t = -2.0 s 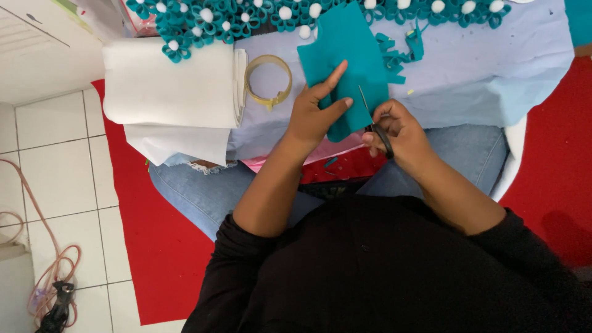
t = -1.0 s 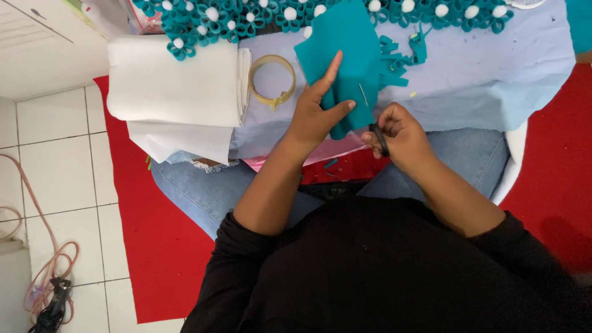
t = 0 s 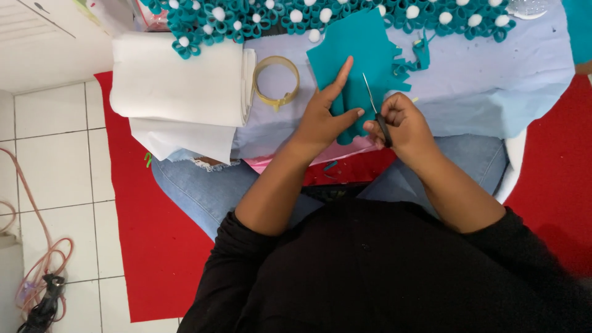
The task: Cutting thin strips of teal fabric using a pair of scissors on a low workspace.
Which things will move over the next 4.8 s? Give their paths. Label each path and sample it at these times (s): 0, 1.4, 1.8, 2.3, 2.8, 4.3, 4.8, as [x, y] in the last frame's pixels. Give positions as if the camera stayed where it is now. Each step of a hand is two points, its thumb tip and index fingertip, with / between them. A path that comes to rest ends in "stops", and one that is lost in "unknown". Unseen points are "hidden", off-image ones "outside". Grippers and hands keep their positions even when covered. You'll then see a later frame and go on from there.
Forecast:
black-handled scissors: [377, 113] [370, 130] [370, 122] [369, 120] [369, 113] [364, 87] [363, 80]
large teal fabric sheet: [353, 68] [348, 90] [352, 92] [351, 90] [357, 90] [347, 103] [346, 107]
left hand: [357, 117]/[352, 60] [349, 108]/[342, 62] [351, 113]/[344, 64] [352, 111]/[344, 62] [357, 110]/[342, 61] [359, 115]/[345, 64] [354, 119]/[348, 67]
right hand: [369, 126]/[386, 116] [364, 143]/[377, 130] [363, 135]/[372, 119] [361, 136]/[374, 117] [357, 128]/[374, 107] [348, 101]/[374, 43] [349, 95]/[370, 36]

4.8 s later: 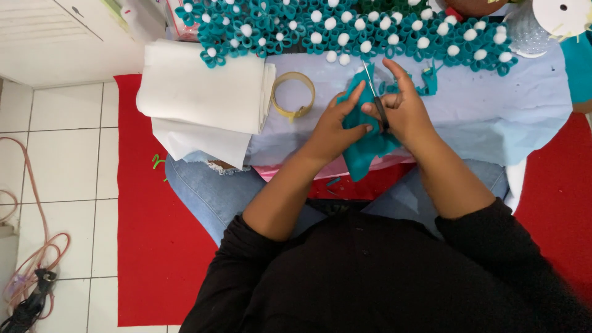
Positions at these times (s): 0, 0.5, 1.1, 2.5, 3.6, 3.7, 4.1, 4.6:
black-handled scissors: [377, 98] [406, 88] [403, 125] [442, 91] [402, 126] [401, 126] [406, 124] [407, 126]
large teal fabric sheet: [359, 122] [352, 119] [281, 75] [302, 77] stops
narrow teal fabric strip: hidden [375, 108] [375, 108] [378, 102] [374, 95] [375, 93] [378, 96] [379, 97]
left hand: [366, 133]/[365, 85] [352, 123]/[358, 75] [276, 73]/[253, 27] [384, 100]/[384, 90] [381, 87]/[382, 81] [383, 86]/[384, 84] [385, 90]/[386, 92] [387, 92]/[389, 92]
right hand: [364, 110]/[387, 60] [392, 99]/[409, 63] [387, 142]/[413, 109] [424, 97]/[447, 83] [388, 138]/[405, 123] [387, 137]/[404, 122] [392, 135]/[408, 121] [394, 138]/[410, 122]

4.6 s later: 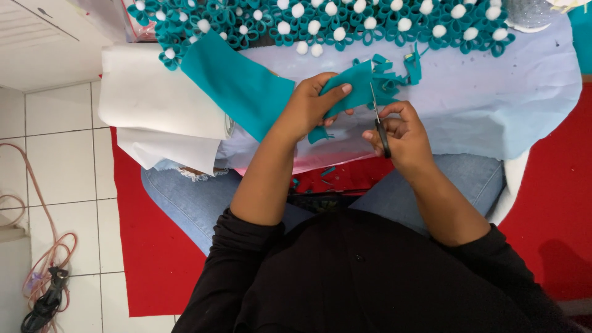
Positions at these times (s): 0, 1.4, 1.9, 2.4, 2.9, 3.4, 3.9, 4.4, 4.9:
black-handled scissors: [378, 120] [377, 108] [377, 105] [377, 100] [417, 90] [456, 82] [429, 112] [414, 104] [424, 107]
narrow teal fabric strip: [342, 92] [342, 92] [344, 95] [344, 93] [344, 92] [348, 89] [320, 72] [375, 136] [380, 143]
left hand: [348, 87]/[352, 85] [347, 87]/[352, 85] [349, 89]/[354, 88] [348, 89]/[353, 89] [350, 87]/[354, 85] [342, 85]/[345, 85] [312, 68]/[318, 61] [377, 128]/[381, 127] [376, 133]/[383, 128]
right hand: [365, 135]/[382, 116] [362, 127]/[380, 95] [360, 120]/[381, 76] [359, 117]/[377, 73] [398, 100]/[426, 62] [439, 86]/[454, 78] [423, 112]/[426, 110] [392, 125]/[412, 98] [394, 127]/[416, 104]

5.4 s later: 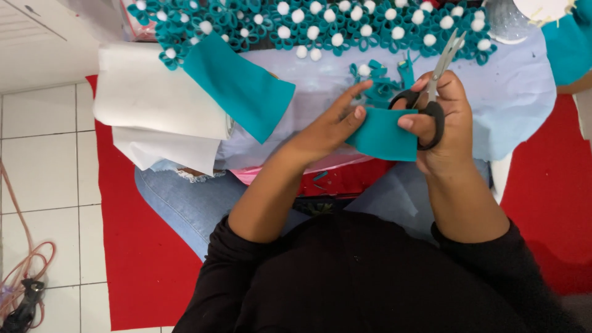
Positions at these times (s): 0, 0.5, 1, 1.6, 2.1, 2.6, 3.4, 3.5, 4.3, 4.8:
black-handled scissors: [430, 91] [427, 93] [424, 101] [390, 100] [384, 87] [395, 111] [368, 125] [367, 126] [367, 124] [368, 119]
narrow teal fabric strip: [381, 133] [374, 119] [372, 119] [363, 127] [354, 110] [345, 92] [349, 89] stops
left hand: [359, 110]/[366, 85] [353, 99]/[355, 75] [357, 102]/[359, 73] [362, 106]/[368, 73] [357, 104]/[353, 67] [347, 99]/[346, 73] [357, 109]/[350, 72] stops
right hand: [392, 117]/[421, 88] [395, 108]/[423, 92] [387, 115]/[419, 94] [365, 115]/[390, 90] [364, 97]/[391, 71] [376, 112]/[392, 96] [354, 138]/[364, 122] [353, 140]/[365, 122] [353, 137]/[366, 122] [353, 134]/[365, 116]

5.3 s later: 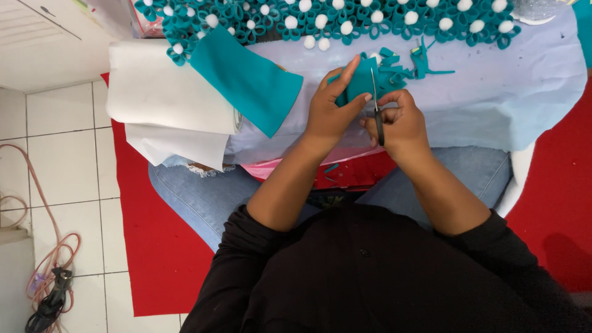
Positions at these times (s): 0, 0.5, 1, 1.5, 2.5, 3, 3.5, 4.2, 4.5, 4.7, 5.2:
black-handled scissors: [377, 108] [379, 100] [381, 101] [409, 98] [418, 88] [385, 125] [371, 116] [370, 114] [369, 114] [369, 113] [369, 109]
narrow teal fabric strip: [359, 82] [361, 85] [360, 85] [355, 79] [341, 75] [341, 74] [344, 76] stops
left hand: [368, 103]/[359, 60] [370, 106]/[364, 62] [369, 107]/[365, 63] [358, 93]/[356, 58] [346, 86]/[349, 76] [343, 80]/[348, 74] [353, 91]/[349, 69] [354, 97]/[350, 61] [354, 96]/[349, 61] [354, 96]/[349, 59] [358, 98]/[350, 55]
right hand: [365, 124]/[381, 105] [372, 115]/[387, 83] [369, 111]/[384, 94] [396, 100]/[414, 82] [389, 105]/[401, 77] [377, 140]/[380, 97] [368, 132]/[377, 112] [365, 128]/[375, 111] [363, 127]/[374, 111] [363, 128]/[374, 111] [363, 124]/[380, 110]

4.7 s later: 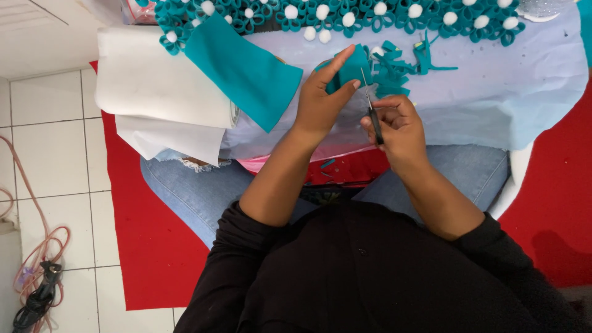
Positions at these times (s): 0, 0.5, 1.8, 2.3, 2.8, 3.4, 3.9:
black-handled scissors: [372, 106] [371, 102] [370, 87] [372, 88] [404, 98] [420, 87] [375, 121]
left hand: [357, 88]/[353, 50] [360, 90]/[354, 45] [362, 92]/[355, 44] [362, 91]/[356, 42] [363, 91]/[357, 41] [363, 83]/[364, 57] [349, 77]/[358, 53]
right hand: [365, 122]/[377, 104] [366, 118]/[383, 104] [363, 98]/[383, 94] [366, 101]/[388, 96] [403, 100]/[410, 105] [419, 93]/[427, 88] [370, 134]/[376, 125]

